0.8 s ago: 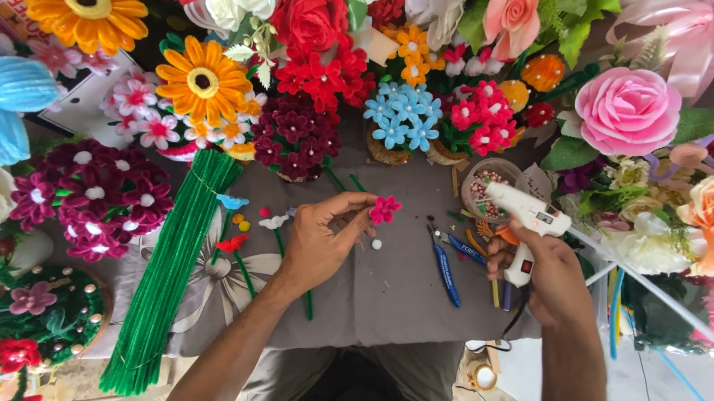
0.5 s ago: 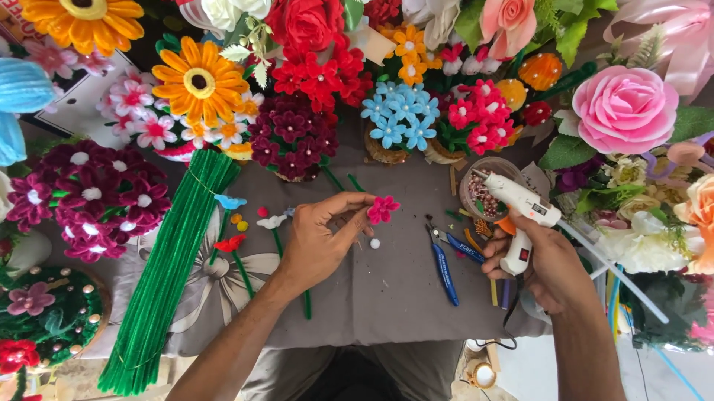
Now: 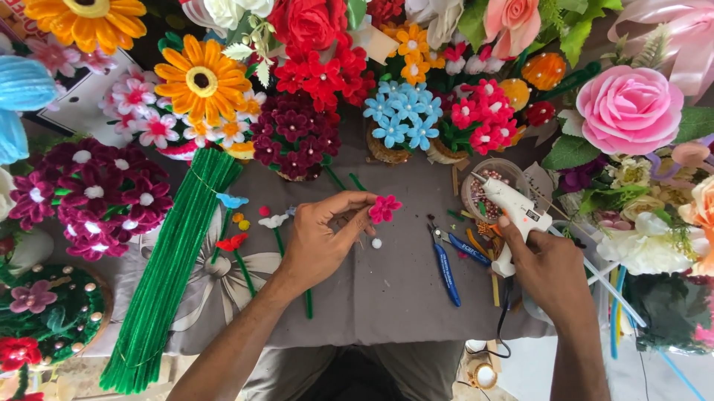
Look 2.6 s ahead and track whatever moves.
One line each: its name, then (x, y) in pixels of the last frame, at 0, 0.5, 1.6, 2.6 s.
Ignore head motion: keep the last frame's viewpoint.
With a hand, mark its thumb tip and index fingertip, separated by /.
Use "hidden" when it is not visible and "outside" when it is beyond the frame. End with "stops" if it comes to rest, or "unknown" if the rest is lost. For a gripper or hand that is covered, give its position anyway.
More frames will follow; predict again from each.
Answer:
white hot glue gun: (517, 211) (520, 209) (504, 203) (497, 203)
right hand: (502, 222)/(536, 269) (509, 226)/(544, 270) (497, 223)/(509, 244) (378, 255)/(379, 249)

